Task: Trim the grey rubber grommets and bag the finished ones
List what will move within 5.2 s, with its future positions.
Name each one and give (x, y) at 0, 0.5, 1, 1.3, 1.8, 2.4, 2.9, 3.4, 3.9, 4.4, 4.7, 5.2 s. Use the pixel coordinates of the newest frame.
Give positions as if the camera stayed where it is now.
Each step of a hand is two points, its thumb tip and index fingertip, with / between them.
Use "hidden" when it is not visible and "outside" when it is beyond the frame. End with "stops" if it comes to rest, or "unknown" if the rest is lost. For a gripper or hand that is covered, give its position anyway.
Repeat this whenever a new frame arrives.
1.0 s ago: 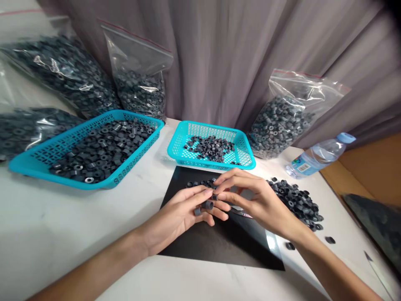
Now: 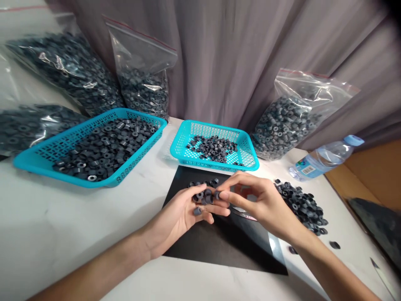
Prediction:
handful of grey rubber grommets: (205, 198) (168, 166) (184, 184) (197, 201) (200, 205) (172, 168) (180, 178) (181, 175) (200, 189) (202, 196) stops
left hand: (208, 186)/(222, 196) (179, 160)/(173, 164) (192, 172)/(196, 180) (208, 184)/(216, 199) (207, 185)/(216, 200) (180, 160)/(184, 160) (197, 183)/(193, 183) (193, 175)/(189, 180) (201, 180)/(208, 181) (210, 189)/(215, 187) (207, 188)/(213, 185) (215, 189)/(219, 189)
right hand: (224, 192)/(219, 192) (225, 183)/(207, 179) (218, 180)/(213, 183) (213, 188)/(210, 193) (212, 202)/(212, 202) (208, 178)/(203, 180) (212, 178)/(203, 178) (216, 177)/(213, 175) (223, 177)/(216, 174) (228, 171)/(223, 168) (223, 176)/(217, 173) (221, 178)/(215, 174)

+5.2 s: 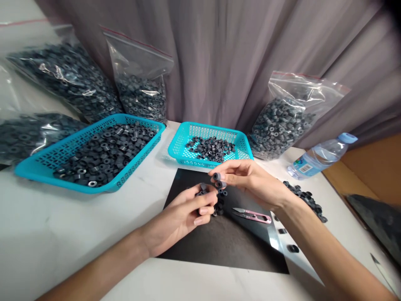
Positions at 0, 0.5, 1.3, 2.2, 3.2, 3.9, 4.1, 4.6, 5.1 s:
handful of grey rubber grommets: (202, 196) (201, 199) (186, 183) (166, 177) (195, 203) (194, 199) stops
left hand: (213, 190)/(217, 190) (205, 186)/(216, 195) (188, 167)/(195, 171) (178, 163)/(170, 175) (201, 182)/(210, 193) (199, 183)/(204, 189) (199, 183)/(205, 187) (197, 181)/(206, 185) (192, 183)/(196, 186)
right hand: (219, 180)/(213, 176) (220, 181)/(213, 179) (193, 181)/(189, 173) (183, 217)/(181, 220) (207, 198)/(202, 196) (204, 189)/(205, 177) (205, 189)/(202, 183) (201, 189)/(201, 187) (197, 201)/(202, 200)

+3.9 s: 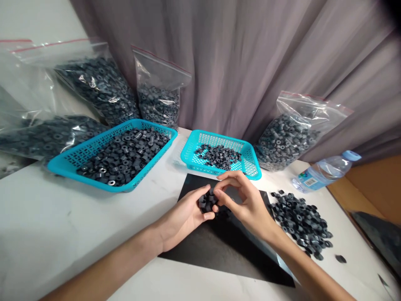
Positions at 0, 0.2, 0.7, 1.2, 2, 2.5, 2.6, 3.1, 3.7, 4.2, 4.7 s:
left hand: (214, 187)/(218, 193) (213, 187)/(218, 191) (212, 185)/(220, 190) (206, 187)/(209, 189) (214, 186)/(225, 191) (217, 187)/(227, 194) (217, 187)/(225, 193) (212, 184)/(213, 187) (212, 188)/(217, 189) (209, 190)/(216, 187) (213, 187)/(217, 195)
right hand: (219, 193)/(220, 182) (219, 192)/(216, 188) (216, 192)/(216, 190) (210, 204)/(214, 203) (228, 191)/(226, 198) (227, 192)/(226, 199) (223, 193)/(223, 200) (235, 200)/(230, 192) (226, 194)/(222, 190) (209, 202)/(209, 194) (220, 194)/(222, 201)

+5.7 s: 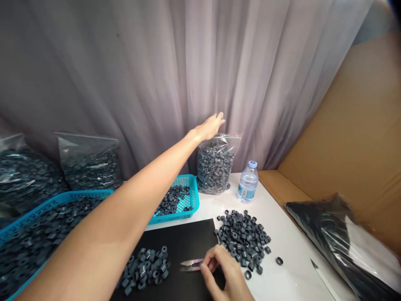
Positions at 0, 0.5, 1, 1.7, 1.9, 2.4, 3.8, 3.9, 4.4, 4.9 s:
pink thread snips: (194, 264) (194, 264) (194, 264) (194, 264) (204, 270) (213, 259) (204, 268) (205, 269) (198, 278) (198, 280)
single grey rubber grommet: hidden hidden hidden hidden (189, 283) (184, 284) (182, 272) (183, 272) (184, 272) (187, 281)
left hand: (226, 126)/(227, 125) (223, 142)/(224, 139) (216, 157)/(222, 153) (185, 295)/(199, 278) (184, 298)/(196, 278) (188, 295)/(188, 282) (179, 266)/(181, 269) (179, 267)/(181, 270) (183, 274)/(182, 274) (184, 281)/(190, 273)
right hand: (205, 264)/(205, 270) (201, 267)/(203, 274) (204, 258)/(205, 266) (204, 271)/(202, 274) (203, 281)/(199, 264) (220, 263)/(218, 269) (210, 282)/(200, 264) (210, 283)/(200, 265) (211, 293)/(199, 263) (215, 287)/(200, 263)

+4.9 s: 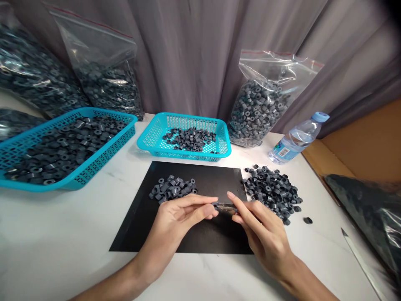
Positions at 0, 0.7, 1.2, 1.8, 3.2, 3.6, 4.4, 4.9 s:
pink thread snips: (227, 208) (227, 210) (228, 209) (231, 213) stops
single grey rubber grommet: (214, 207) (216, 210) (218, 210) (221, 215) stops
left hand: (212, 206)/(217, 201) (212, 206)/(223, 206) (218, 211)/(226, 207) (218, 214)/(227, 212) (220, 215)/(226, 212) (220, 214)/(226, 214) stops

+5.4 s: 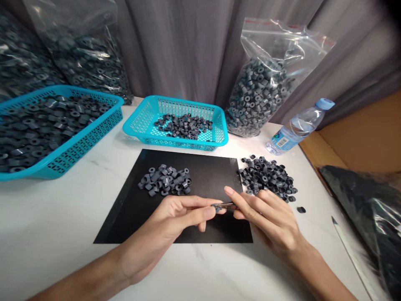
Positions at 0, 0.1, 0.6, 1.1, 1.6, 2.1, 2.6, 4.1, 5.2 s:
pink thread snips: (227, 206) (227, 206) (227, 206) (227, 205) (228, 206) (233, 194) (225, 177) hidden hidden
left hand: (217, 207)/(220, 208) (215, 206)/(219, 210) (215, 208)/(219, 201) (216, 208)/(220, 202) (217, 207)/(220, 203) (213, 206)/(217, 201) (252, 35)/(247, 44) (174, 180)/(184, 182) (161, 163)/(175, 167)
right hand: (241, 206)/(233, 190) (243, 207)/(234, 189) (242, 208)/(234, 187) (242, 208)/(233, 188) (241, 208)/(234, 191) (245, 199)/(238, 178) (235, 187)/(233, 162) (192, 187)/(193, 176) (168, 172)/(166, 170)

